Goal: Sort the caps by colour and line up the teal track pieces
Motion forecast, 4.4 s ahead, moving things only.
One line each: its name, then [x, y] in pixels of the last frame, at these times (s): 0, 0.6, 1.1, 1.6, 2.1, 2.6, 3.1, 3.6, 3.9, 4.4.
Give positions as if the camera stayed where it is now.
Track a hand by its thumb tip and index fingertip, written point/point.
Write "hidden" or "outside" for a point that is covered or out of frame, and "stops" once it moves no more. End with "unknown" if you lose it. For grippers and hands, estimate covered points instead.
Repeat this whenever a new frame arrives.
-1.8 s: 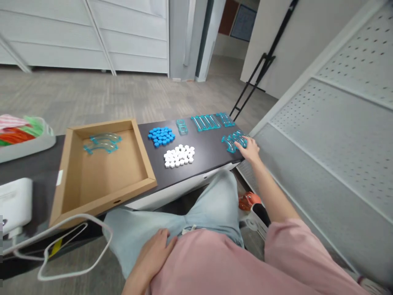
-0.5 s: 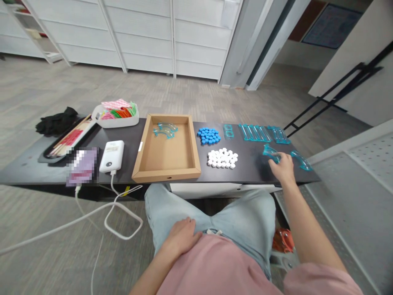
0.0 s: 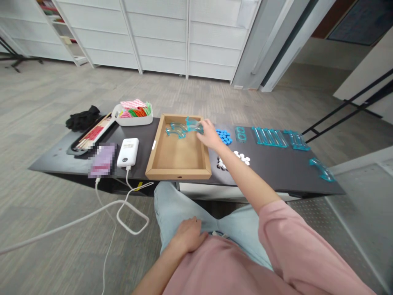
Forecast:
bunch of curved teal track pieces: [194, 125] [183, 135] [183, 135] hidden hidden hidden hidden hidden hidden hidden
curved teal track piece: [321, 170] [321, 170] [310, 165] [198, 135] hidden hidden hidden hidden hidden hidden
bunch of long straight teal track pieces: [262, 136] [262, 136] [262, 136] [262, 136] [261, 135] [264, 153] [271, 163] [266, 165] [270, 162] [184, 123]
bunch of long straight teal track pieces: [278, 138] [278, 138] [278, 138] [278, 138] [280, 137] [281, 151] [281, 151] [269, 153] [271, 153] [274, 146]
left hand: [206, 233]/[200, 228] [204, 231]/[200, 230] [211, 208]/[213, 203] [215, 206]/[216, 201] [202, 202]/[206, 198] [245, 193]/[254, 186] [263, 167]/[266, 158] [261, 160]/[263, 159] [260, 156]/[262, 158] [182, 130]/[178, 129]
right hand: [198, 134]/[194, 127] [262, 148]/[265, 141] [309, 169]/[304, 166] [195, 138]/[194, 135] [249, 139]/[258, 132] [269, 161]/[263, 157] [288, 157]/[284, 158] [271, 160]/[273, 158] [274, 159]/[278, 161] [276, 151]/[280, 154]

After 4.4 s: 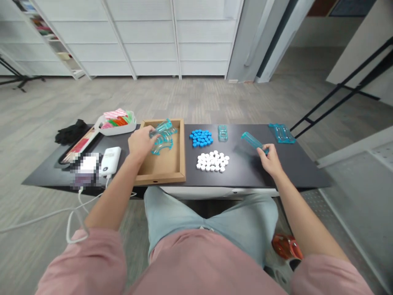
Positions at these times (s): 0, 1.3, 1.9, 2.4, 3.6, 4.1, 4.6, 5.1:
bunch of long straight teal track pieces: [161, 128] [164, 142] hidden hidden hidden hidden hidden hidden
bunch of long straight teal track pieces: [253, 142] [172, 134] hidden hidden hidden hidden hidden hidden
bunch of short teal track pieces: [223, 133] [221, 128] [223, 131] [174, 125] hidden hidden hidden hidden
bunch of wide teal track pieces: [282, 134] [282, 134] [282, 134] [282, 134] [277, 132] [215, 129] [141, 156] [164, 164]
left hand: [160, 135]/[157, 135] [157, 135]/[149, 123] [156, 159]/[158, 154] [158, 160]/[160, 163] [151, 159]/[150, 161] [166, 152]/[166, 150] [146, 154]/[144, 151] [154, 162]/[154, 151]
right hand: [256, 147]/[261, 150] [214, 131]/[218, 124] [221, 132]/[222, 129] [173, 128]/[173, 124] [272, 139]/[280, 136] [215, 146]/[218, 130] [163, 167]/[165, 152] [215, 165]/[219, 149]

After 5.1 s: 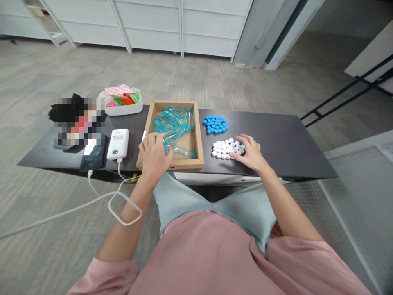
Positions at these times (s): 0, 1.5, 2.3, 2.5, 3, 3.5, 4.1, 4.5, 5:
handful of white caps: [219, 149] [224, 153] [224, 152] [225, 152] [225, 148] [226, 147] [230, 145] [187, 127] [186, 146]
handful of white caps: [238, 148] [238, 152] [240, 150] [242, 147] [239, 149] [239, 149] [244, 148] [248, 139] [192, 131]
left hand: [169, 148]/[168, 135] [229, 156]/[224, 153] [229, 154]/[226, 152] [230, 154]/[227, 152] [231, 151]/[227, 148] [231, 150]/[225, 148] [244, 147]/[236, 143] [195, 119]/[191, 124] [151, 121]/[161, 129]
right hand: [228, 153]/[233, 137] [231, 152]/[229, 148] [234, 149]/[233, 146] [237, 147]/[235, 144] [234, 149]/[232, 146] [234, 147]/[232, 145] [236, 147]/[235, 144] [242, 136]/[241, 136] [180, 133]/[181, 130]

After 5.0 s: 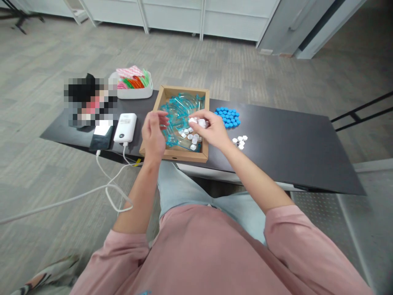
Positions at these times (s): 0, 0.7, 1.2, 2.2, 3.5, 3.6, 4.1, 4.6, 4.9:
handful of white caps: [198, 122] [164, 136] [161, 142] stops
white cap: [244, 161] [244, 161] [218, 166] [185, 139] hidden hidden hidden hidden hidden
handful of blue caps: [234, 120] [234, 120] [234, 120] [234, 120] [226, 125] [227, 127] [230, 132] [232, 135] [237, 136]
left hand: [156, 107]/[166, 117] [154, 141]/[155, 135] [220, 167]/[228, 160] [191, 140]/[192, 130] [146, 136]/[144, 131] [144, 135]/[143, 131] [116, 131]/[137, 132] [119, 116]/[137, 124] [138, 116]/[143, 123]
right hand: [186, 123]/[187, 119] [164, 134]/[157, 128] [194, 123]/[187, 125] [229, 142]/[228, 140] [218, 130]/[221, 118] [221, 132]/[222, 121] [227, 135]/[225, 125] [229, 138]/[224, 130] [232, 139]/[235, 128]

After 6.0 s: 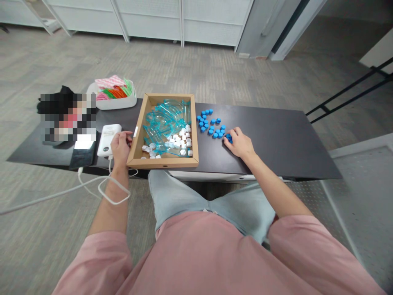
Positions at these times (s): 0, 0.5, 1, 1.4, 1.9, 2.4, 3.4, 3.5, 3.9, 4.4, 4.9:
handful of blue caps: [229, 138] [226, 126] [183, 140] [183, 142] [183, 142] [183, 142] hidden hidden hidden hidden hidden
handful of blue caps: [216, 132] [216, 132] [216, 132] [216, 132] [213, 134] [215, 134] [184, 136] stops
blue cap: hidden hidden hidden hidden hidden hidden [207, 160] [207, 156] [208, 142] [210, 132] hidden
handful of blue caps: [204, 117] [204, 117] [204, 117] [204, 117] [204, 117] [204, 117] [204, 117] [204, 117] [204, 117] [205, 119] [209, 125]
right hand: [223, 138]/[225, 136] [218, 126]/[218, 127] [178, 127]/[176, 126] [207, 138]/[212, 119] [208, 136]/[210, 129] [211, 135]/[211, 132] [205, 166]/[202, 153] [203, 161]/[199, 155] [198, 143]/[196, 139] [202, 119]/[202, 108] [206, 127]/[205, 124]

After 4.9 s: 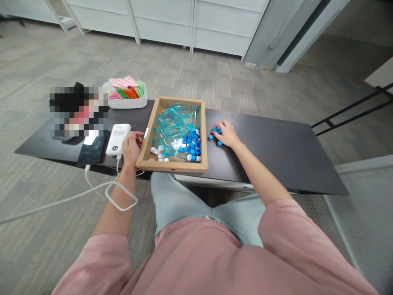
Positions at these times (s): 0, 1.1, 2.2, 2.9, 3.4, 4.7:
handful of blue caps: [217, 131] [187, 141] [189, 146] stops
pair of blue caps: hidden [228, 142] [230, 134] [184, 133] hidden hidden
clear teal track piece: hidden hidden hidden [183, 117] [195, 107] [284, 160]
right hand: [213, 132]/[212, 129] [181, 137]/[180, 133] [223, 133]/[225, 131] [177, 135]/[176, 134] [198, 101]/[196, 103] [282, 164]/[276, 156]

